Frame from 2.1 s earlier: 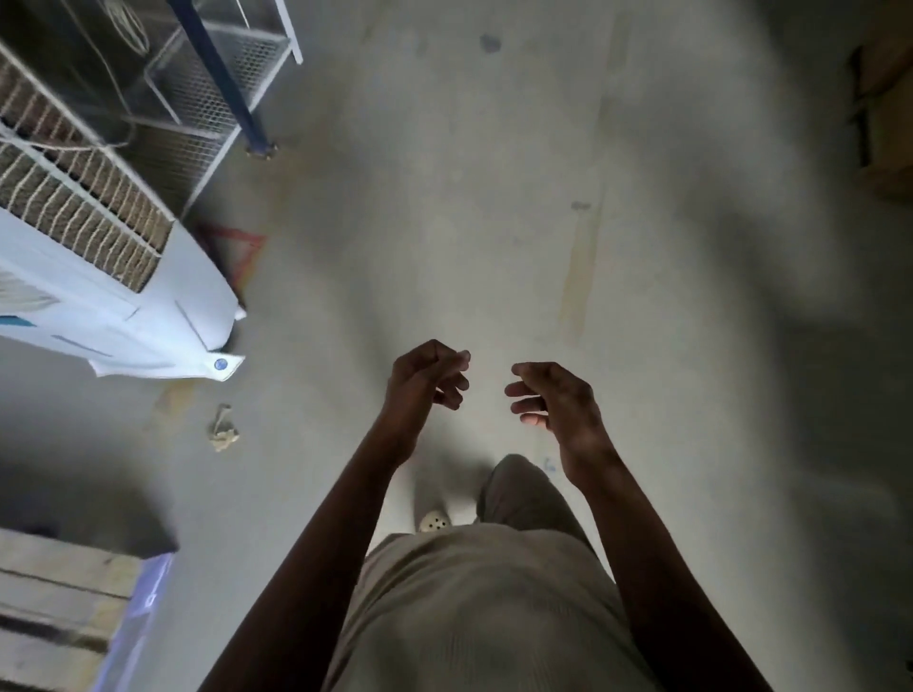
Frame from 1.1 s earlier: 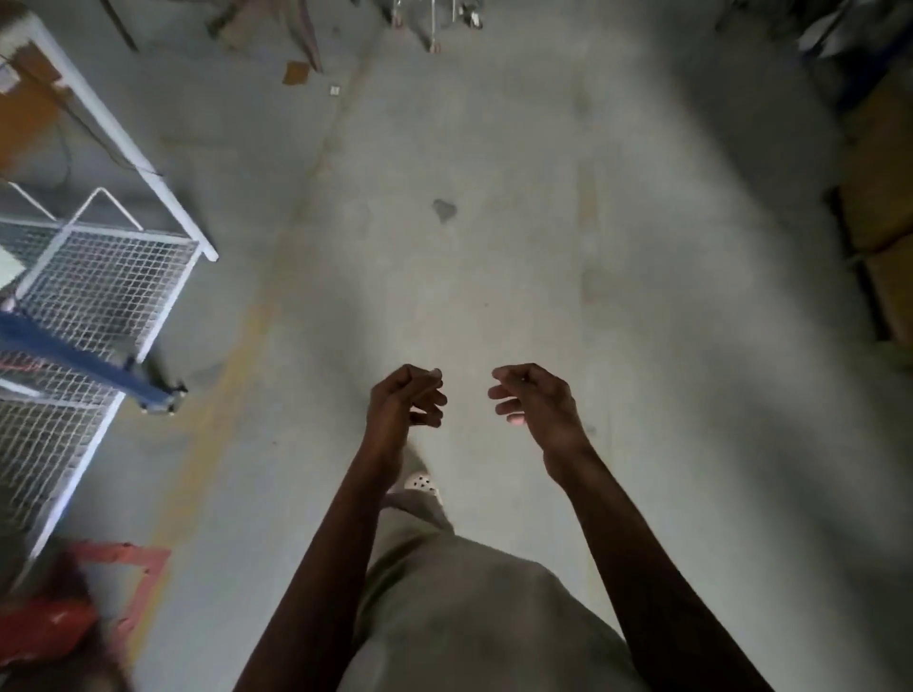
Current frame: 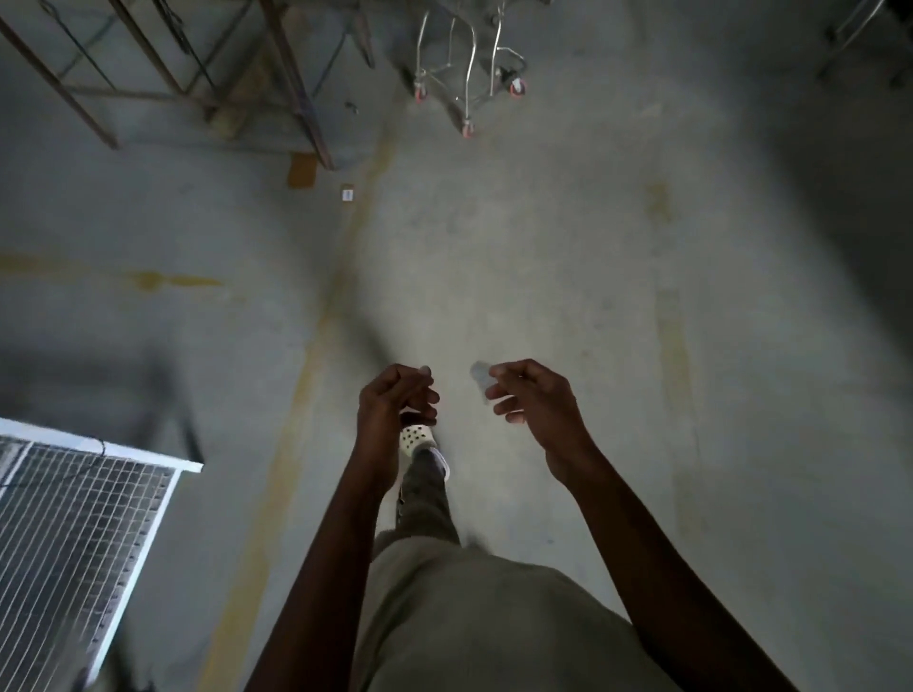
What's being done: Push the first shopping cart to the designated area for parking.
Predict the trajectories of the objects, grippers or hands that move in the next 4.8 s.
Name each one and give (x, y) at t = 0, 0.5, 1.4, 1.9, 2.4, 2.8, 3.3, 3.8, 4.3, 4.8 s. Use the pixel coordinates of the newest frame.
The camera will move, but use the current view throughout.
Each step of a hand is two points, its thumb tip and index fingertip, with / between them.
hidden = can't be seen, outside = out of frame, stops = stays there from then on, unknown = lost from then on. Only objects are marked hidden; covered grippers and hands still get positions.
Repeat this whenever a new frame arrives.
left hand: (423, 381)/(432, 386) (437, 104)/(437, 115) outside outside outside outside outside outside outside outside
right hand: (497, 375)/(493, 377) (472, 114)/(468, 121) outside outside outside outside outside outside outside outside

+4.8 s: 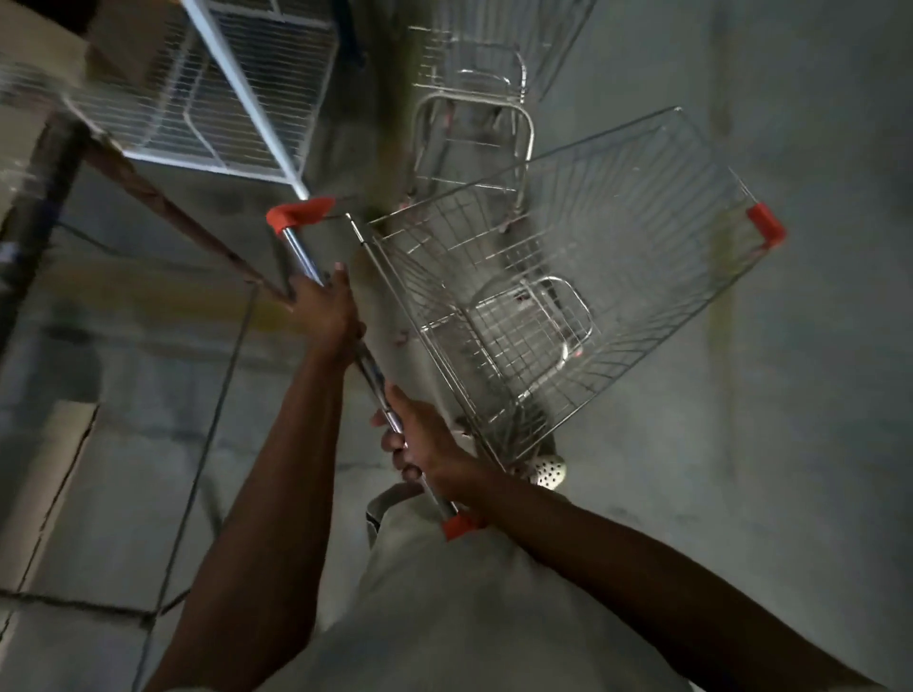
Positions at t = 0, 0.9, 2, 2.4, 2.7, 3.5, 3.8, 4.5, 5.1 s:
metal shopping cart with red corners: (542, 293) (690, 344) outside outside outside outside outside outside outside
left hand: (337, 257)/(328, 287) (596, 210)/(558, 221) outside outside outside outside outside outside outside
right hand: (390, 381)/(374, 425) (585, 323)/(562, 354) outside outside outside outside outside outside unknown

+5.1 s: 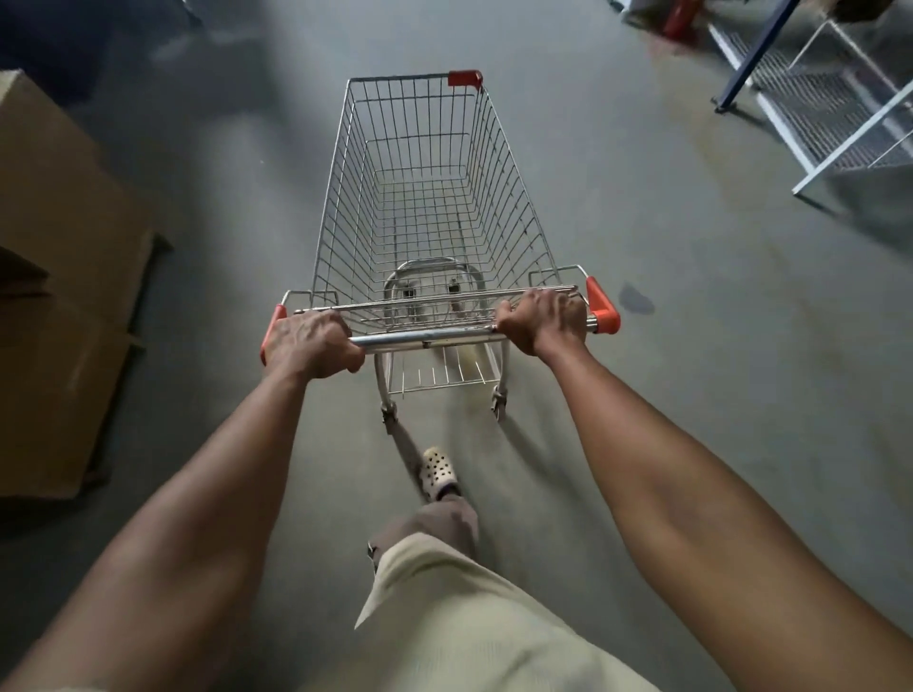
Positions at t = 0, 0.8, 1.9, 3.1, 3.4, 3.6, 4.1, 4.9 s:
metal shopping cart with red corners: (425, 225) outside outside outside outside outside outside outside
left hand: (360, 360)/(346, 349) (384, 71)/(361, 48) outside outside outside outside outside outside
right hand: (509, 303)/(530, 328) (476, 40)/(488, 61) outside outside outside outside outside outside

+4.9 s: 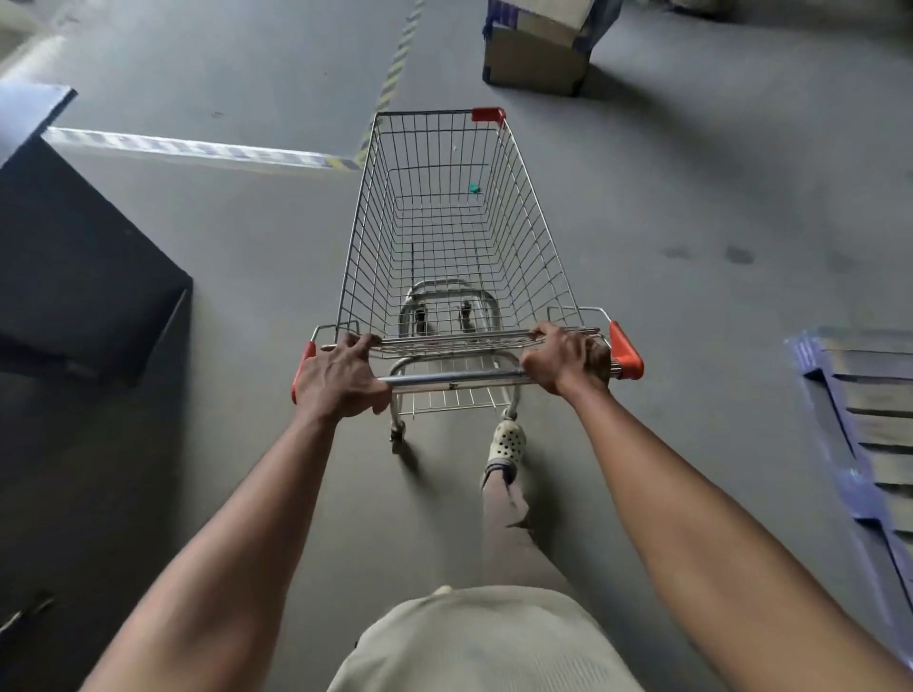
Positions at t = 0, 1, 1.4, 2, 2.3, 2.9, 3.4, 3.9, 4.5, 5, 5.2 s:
metal shopping cart with red corners: (449, 254) outside outside outside outside outside outside outside outside outside outside
left hand: (386, 405)/(381, 345) (414, 49)/(408, 31) outside outside outside outside outside outside outside outside outside
right hand: (531, 353)/(532, 334) (501, 24)/(500, 33) outside outside outside outside outside outside outside outside outside

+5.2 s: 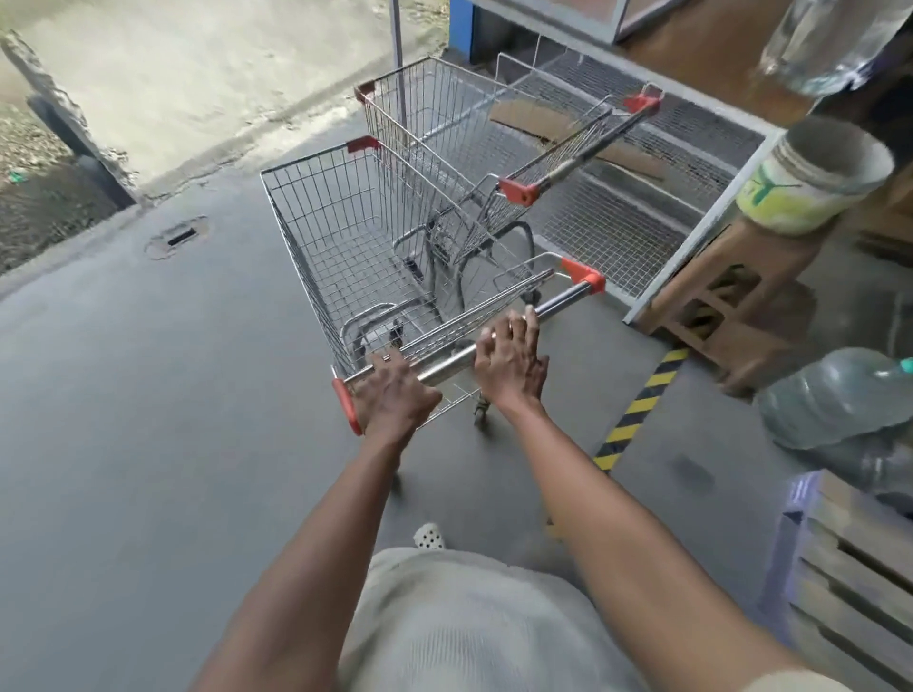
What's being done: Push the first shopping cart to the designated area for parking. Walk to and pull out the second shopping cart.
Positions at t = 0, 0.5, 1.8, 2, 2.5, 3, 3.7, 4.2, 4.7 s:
metal shopping cart with red corners: (374, 271) (418, 241) (361, 415) (361, 415) hidden hidden hidden hidden hidden
left hand: (424, 393)/(395, 362) (448, 356)/(422, 332) outside outside outside unknown
right hand: (491, 332)/(494, 330) (516, 317)/(514, 288) outside outside outside unknown

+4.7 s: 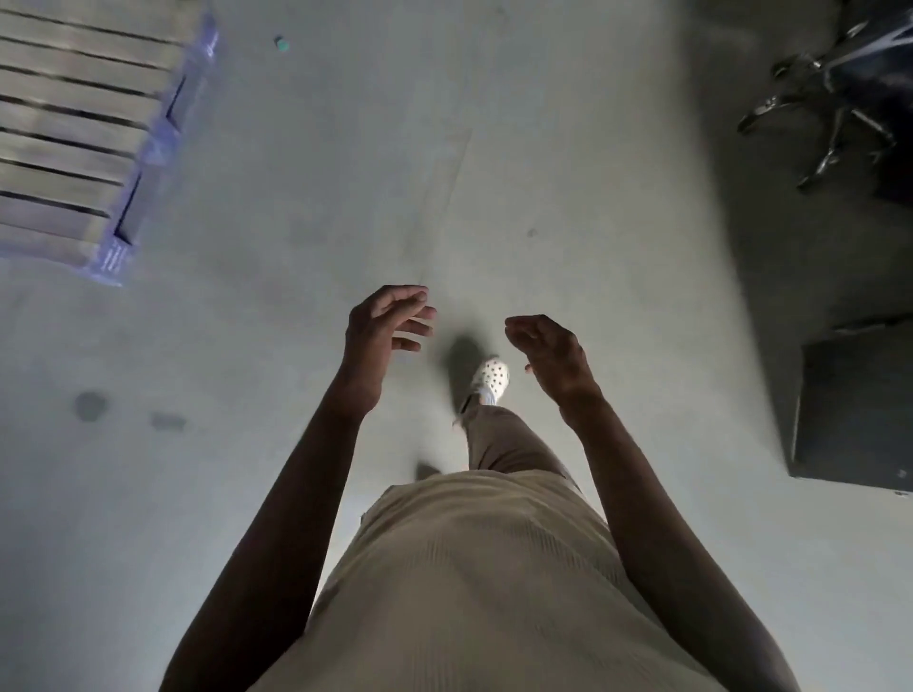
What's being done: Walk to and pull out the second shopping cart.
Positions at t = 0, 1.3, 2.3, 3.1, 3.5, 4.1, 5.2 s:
left hand: (418, 302)/(426, 296) outside outside outside outside outside outside
right hand: (509, 333)/(502, 330) outside outside outside outside outside outside

